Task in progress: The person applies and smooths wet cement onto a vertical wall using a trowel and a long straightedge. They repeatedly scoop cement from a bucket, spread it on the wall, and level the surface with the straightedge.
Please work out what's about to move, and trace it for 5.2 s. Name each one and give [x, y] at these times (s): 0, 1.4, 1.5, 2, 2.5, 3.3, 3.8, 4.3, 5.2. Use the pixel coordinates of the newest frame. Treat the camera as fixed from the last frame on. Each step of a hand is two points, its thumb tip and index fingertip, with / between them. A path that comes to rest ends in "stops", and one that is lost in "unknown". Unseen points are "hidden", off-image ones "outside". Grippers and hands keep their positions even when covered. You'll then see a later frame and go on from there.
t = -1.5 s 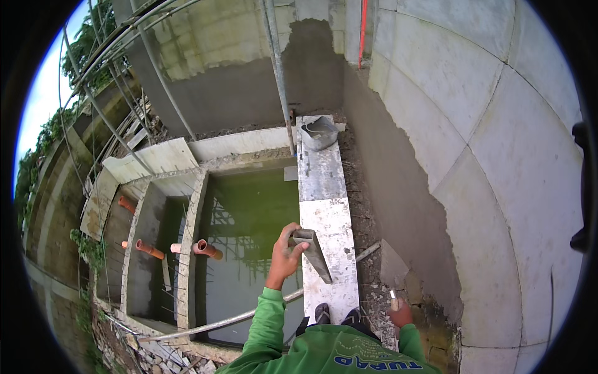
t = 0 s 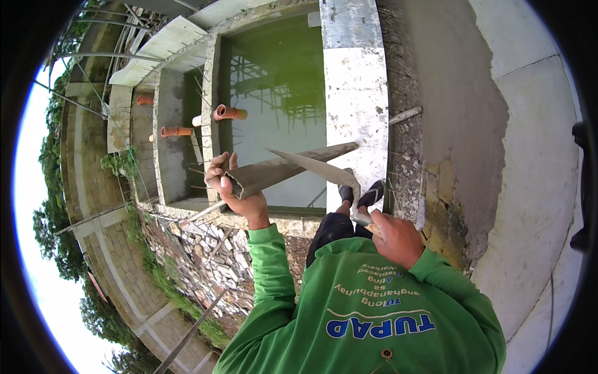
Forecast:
long metal straightedge: [285, 168] [301, 170] [298, 170] [303, 163] [300, 163] [307, 157] [296, 139] [280, 75] outside
pointed trowel with wooden handle: [329, 173] [348, 175] [352, 166] [344, 171] [353, 154] [362, 160] [373, 120] [353, 55] hidden
left hand: [221, 180]/[218, 170] [184, 236]/[197, 217] [179, 236]/[191, 216] [203, 208]/[200, 206] [198, 210]/[196, 209] [201, 188]/[200, 178] [269, 152]/[267, 153] [281, 78]/[278, 83] outside
right hand: [377, 235]/[377, 221] [358, 207]/[360, 200] [359, 198]/[362, 192] [349, 203]/[352, 195] [353, 183]/[357, 179] [355, 180]/[360, 181] [366, 136]/[374, 133] [377, 102]/[380, 101] [402, 26]/[394, 23]

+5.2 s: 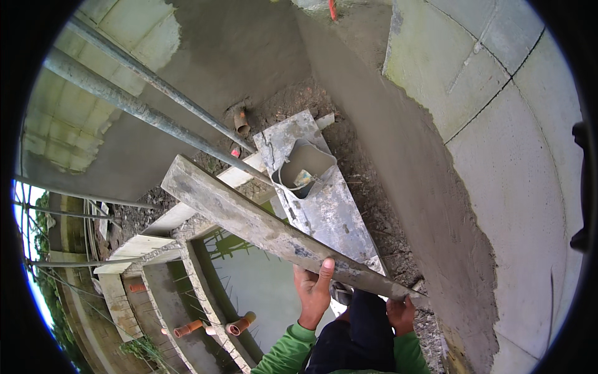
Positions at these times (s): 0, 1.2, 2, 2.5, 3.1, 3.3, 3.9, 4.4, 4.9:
long metal straightedge: [304, 251] [305, 107] [335, 121] [340, 119] [340, 119] [337, 115] [337, 119] [336, 109] [343, 119]
left hand: [329, 261]/[315, 247] [300, 87]/[295, 91] [329, 107]/[323, 110] [332, 107]/[330, 108] [333, 107]/[330, 107] [332, 103]/[328, 104] [331, 108]/[328, 109] [330, 97]/[326, 97] [337, 106]/[334, 106]
right hand: [411, 294]/[401, 290] [366, 178]/[365, 182] [361, 158]/[361, 162] [363, 155]/[364, 158] [370, 158]/[367, 158] [370, 157]/[367, 156] [370, 158]/[368, 158] [370, 154]/[368, 154] [378, 173]/[377, 173]

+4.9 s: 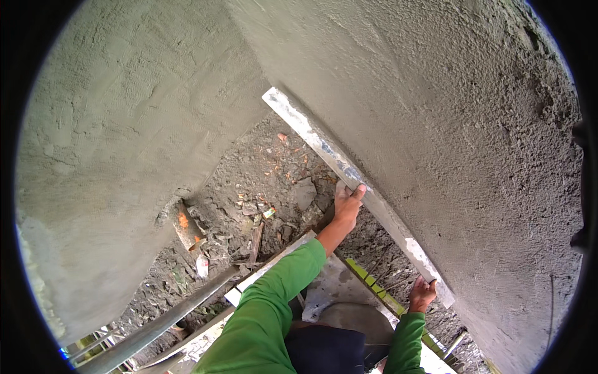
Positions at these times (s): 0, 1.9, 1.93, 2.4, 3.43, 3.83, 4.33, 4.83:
long metal straightedge: [368, 196] [356, 189] [356, 188] [361, 177] [360, 176] [374, 139] [363, 117] [371, 134]
left hand: [360, 184]/[350, 178] [335, 164]/[330, 165] [335, 162]/[329, 163] [334, 147]/[327, 147] [337, 150]/[330, 149] [359, 116]/[345, 105] [336, 80]/[323, 72] [351, 106]/[337, 98]
right hand: [436, 280]/[431, 274] [429, 269]/[423, 264] [428, 269]/[422, 263] [438, 264]/[431, 257] [446, 287]/[442, 278] [445, 279]/[442, 268] [452, 283]/[450, 269] [447, 285]/[449, 278]

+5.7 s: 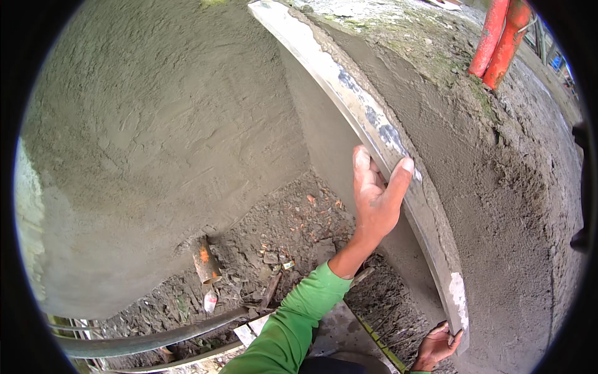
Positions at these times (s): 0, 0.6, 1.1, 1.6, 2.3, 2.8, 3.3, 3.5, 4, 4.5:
long metal straightedge: [411, 184] [391, 214] [402, 202] [415, 209] [395, 227] [398, 211] [399, 216] [416, 190] [389, 235] [421, 219]
left hand: [405, 162]/[388, 149] [379, 190]/[361, 182] [386, 175]/[370, 163] [403, 194]/[388, 184] [384, 209]/[376, 199] [383, 190]/[382, 185] [384, 201]/[382, 189] [398, 170]/[397, 154] [372, 213]/[371, 211] [408, 185]/[404, 185]
right hand: [462, 332]/[462, 320] [460, 336]/[457, 328] [465, 335]/[463, 326] [467, 340]/[465, 330] [461, 344]/[459, 334] [471, 342]/[470, 332] [462, 340]/[460, 328] [467, 340]/[468, 326] [458, 339]/[453, 330] [483, 355]/[485, 344]

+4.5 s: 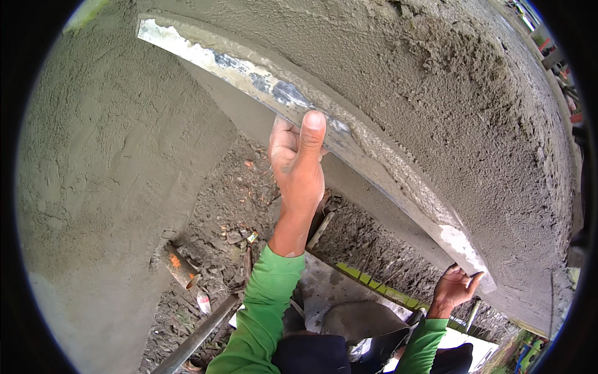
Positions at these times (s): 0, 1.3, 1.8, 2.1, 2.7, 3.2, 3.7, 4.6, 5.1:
long metal straightedge: [355, 150] [340, 199] [334, 205] [333, 200] [334, 198] [352, 190] [392, 205] [405, 210] [408, 218]
left hand: [312, 116]/[312, 119] [305, 172]/[301, 171] [300, 182]/[293, 182] [307, 187]/[302, 186] [308, 178]/[301, 175] [306, 157]/[292, 150] [295, 150]/[292, 138] [297, 137]/[289, 135] [283, 141]/[282, 131]
right hand: [482, 275]/[480, 262] [422, 245]/[417, 244] [420, 255]/[414, 254] [404, 253]/[400, 252] [410, 247]/[407, 245] [440, 255]/[436, 250] [488, 288]/[483, 276] [480, 264]/[475, 263] [500, 293]/[498, 282]

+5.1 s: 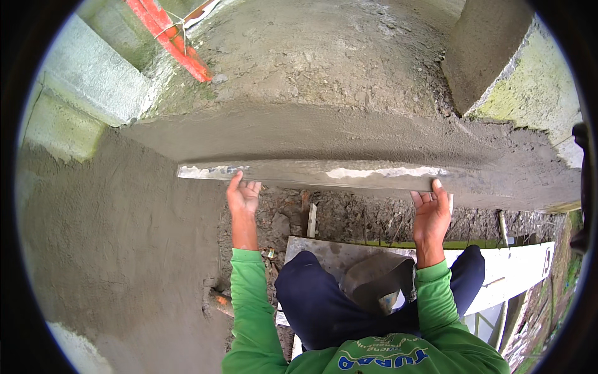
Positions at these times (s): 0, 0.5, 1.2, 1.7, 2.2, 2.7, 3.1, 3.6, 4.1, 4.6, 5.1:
long metal straightedge: [322, 174] [277, 169] [300, 159] [276, 171] [285, 161] [331, 169] [379, 175] [368, 198] [356, 188] [405, 175] [459, 161]
left hand: [240, 172]/[240, 167] [236, 164]/[229, 164] [285, 155]/[257, 160] [239, 167]/[229, 165] [259, 155]/[241, 152] [337, 166]/[302, 167] [402, 184]/[384, 183] [347, 193]/[342, 194] [297, 179]/[294, 178] [307, 161]/[304, 159] [300, 166]/[303, 161]
right hand: [439, 183]/[440, 178] [399, 183]/[393, 184] [423, 189]/[418, 188] [385, 191]/[378, 189] [399, 189]/[393, 188] [431, 196]/[426, 196] [451, 196]/[446, 194] [424, 211]/[420, 213] [398, 194]/[397, 196] [448, 183]/[446, 192] [498, 170]/[496, 178]

